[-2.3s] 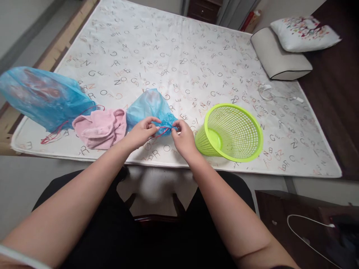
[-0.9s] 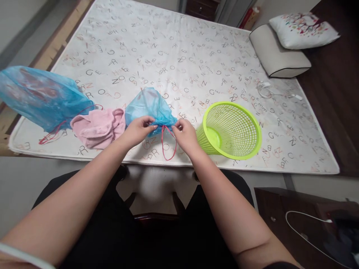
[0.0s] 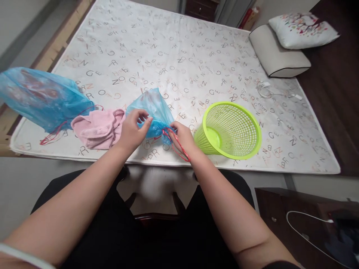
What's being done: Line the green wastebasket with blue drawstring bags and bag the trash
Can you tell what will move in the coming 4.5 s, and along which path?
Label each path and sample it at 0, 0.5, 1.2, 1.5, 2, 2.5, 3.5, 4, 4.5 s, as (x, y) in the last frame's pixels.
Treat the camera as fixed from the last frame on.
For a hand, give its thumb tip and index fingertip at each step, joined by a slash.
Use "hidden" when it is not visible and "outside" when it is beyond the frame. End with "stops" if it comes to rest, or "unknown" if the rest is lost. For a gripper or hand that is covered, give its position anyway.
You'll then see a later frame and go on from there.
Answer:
left hand: (152, 120)/(150, 117) (164, 131)/(161, 128) (155, 126)/(156, 120) (159, 128)/(159, 124) (153, 125)/(155, 120) (150, 125)/(150, 116) (149, 132)/(156, 122) (152, 122)/(151, 126) (149, 115)/(156, 121)
right hand: (167, 130)/(167, 130) (165, 127)/(163, 130) (181, 123)/(182, 118) (170, 127)/(165, 123) (171, 129)/(164, 123) (172, 126)/(173, 119) (191, 117)/(196, 110) (186, 117)/(190, 111) (170, 127)/(171, 131)

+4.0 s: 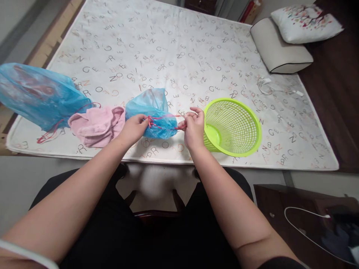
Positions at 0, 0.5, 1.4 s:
left hand: (151, 119)/(150, 124) (147, 112)/(155, 119) (85, 93)/(94, 99)
right hand: (186, 114)/(189, 108) (170, 125)/(170, 128) (188, 114)/(189, 114)

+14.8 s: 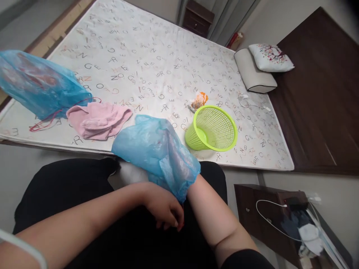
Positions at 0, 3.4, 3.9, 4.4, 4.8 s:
blue drawstring bag: (156, 152) (158, 130) (160, 129) (159, 146) (159, 146)
blue drawstring bag with reddish trash: (42, 86) hidden (58, 78) (124, 103) (140, 99)

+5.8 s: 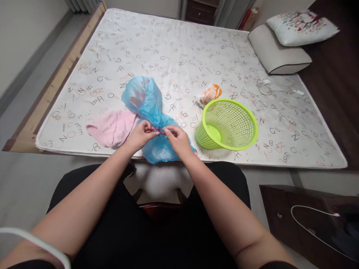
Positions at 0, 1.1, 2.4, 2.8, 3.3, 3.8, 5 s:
blue drawstring bag with reddish trash: (144, 100) (152, 104) (151, 105) (151, 105) (151, 104) (149, 106) (157, 109)
left hand: (160, 134)/(149, 129) (160, 136)/(162, 134) (160, 132)/(158, 133) (153, 127)/(152, 127) (150, 121)/(149, 124) (163, 137)/(162, 134) (146, 117)/(146, 122)
right hand: (164, 130)/(162, 131) (178, 123)/(178, 125) (165, 132)/(163, 132) (176, 127)/(175, 127) (178, 124)/(179, 125) (171, 125)/(174, 127) (185, 126)/(187, 123)

